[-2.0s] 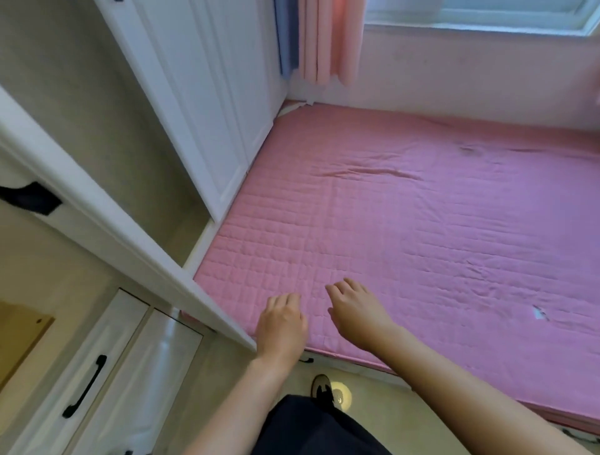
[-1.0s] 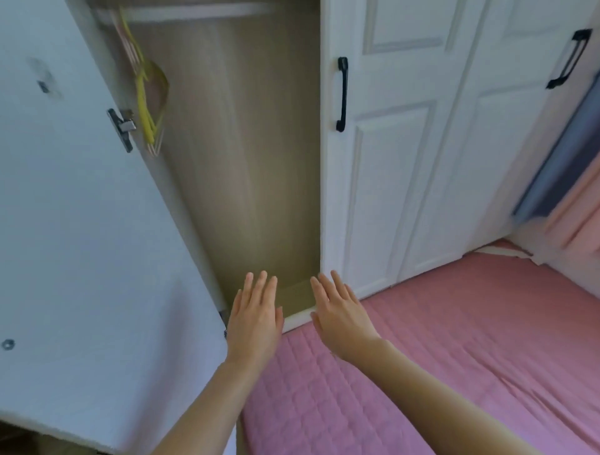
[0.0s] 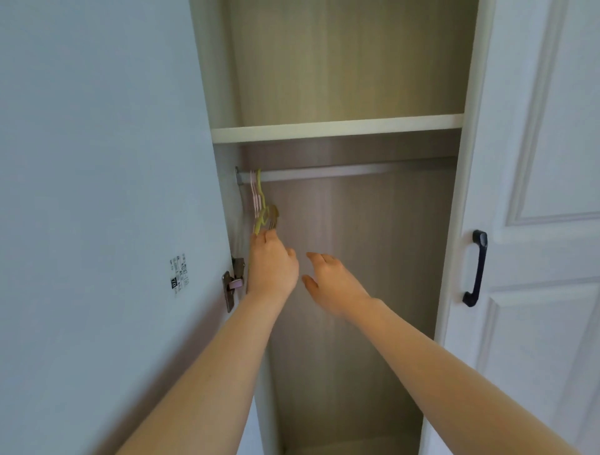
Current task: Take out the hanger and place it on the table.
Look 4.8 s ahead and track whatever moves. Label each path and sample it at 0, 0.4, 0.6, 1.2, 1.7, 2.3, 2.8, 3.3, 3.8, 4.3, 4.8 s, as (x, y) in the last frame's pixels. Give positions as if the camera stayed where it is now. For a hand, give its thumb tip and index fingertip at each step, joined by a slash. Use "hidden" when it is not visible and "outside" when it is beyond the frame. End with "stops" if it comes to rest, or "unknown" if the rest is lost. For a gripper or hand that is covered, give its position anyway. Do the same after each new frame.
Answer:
bunch of pink and yellow-green hangers: (264, 223) (264, 223) (270, 231) (279, 243) (279, 239) (294, 227) (325, 252) (349, 369) outside outside outside
left hand: (281, 246)/(272, 230) (256, 229)/(256, 233) (258, 230)/(259, 231) (280, 241)/(279, 240) (277, 242)/(275, 241) (288, 230)/(288, 227) (321, 248)/(321, 248) (377, 425)/(379, 426) outside outside outside
right hand: (306, 275)/(311, 252) (296, 239)/(299, 227) (290, 226)/(291, 236) (278, 228)/(277, 233) (273, 233)/(275, 233) (306, 219)/(303, 224) (348, 253)/(338, 259) (381, 397)/(379, 401) outside outside outside

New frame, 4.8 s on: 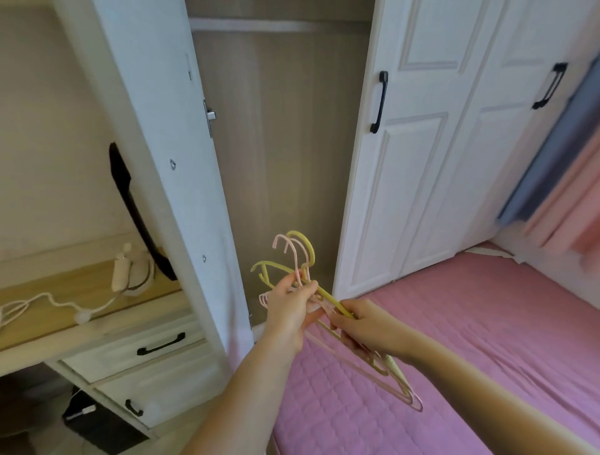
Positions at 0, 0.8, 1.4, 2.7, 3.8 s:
bunch of pink and yellow-green hangers: (323, 308) (353, 400) (326, 370) (318, 253) (429, 152)
white wardrobe door with black handle: (164, 150) (164, 150) (164, 150) (198, 112) (297, 97)
left hand: (316, 284)/(312, 271) (330, 365)/(333, 339) (191, 360)/(205, 351) (218, 216)/(204, 216) (393, 137)/(387, 131)
right hand: (332, 313)/(335, 330) (360, 405)/(364, 424) (288, 370)/(300, 398) (259, 293)/(274, 292) (390, 171)/(403, 167)

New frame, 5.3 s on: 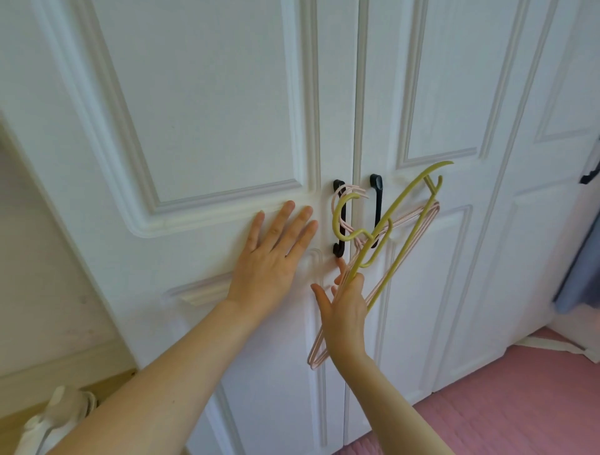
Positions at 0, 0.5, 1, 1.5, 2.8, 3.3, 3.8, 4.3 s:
bunch of pink and yellow-green hangers: (372, 253) (376, 317) outside outside (51, 451) (107, 388) (135, 379) (151, 384)
white wardrobe door with black handle: (220, 220) (240, 241) stops
left hand: (286, 251)/(308, 215) (321, 291)/(318, 248) outside outside (21, 386)/(43, 388) (66, 367)/(65, 371) (89, 383)/(84, 382) (97, 387)/(103, 378)
right hand: (317, 282)/(334, 274) (352, 345)/(342, 359) outside outside outside (114, 410)/(97, 422) (133, 410)/(132, 418) (141, 411)/(146, 418)

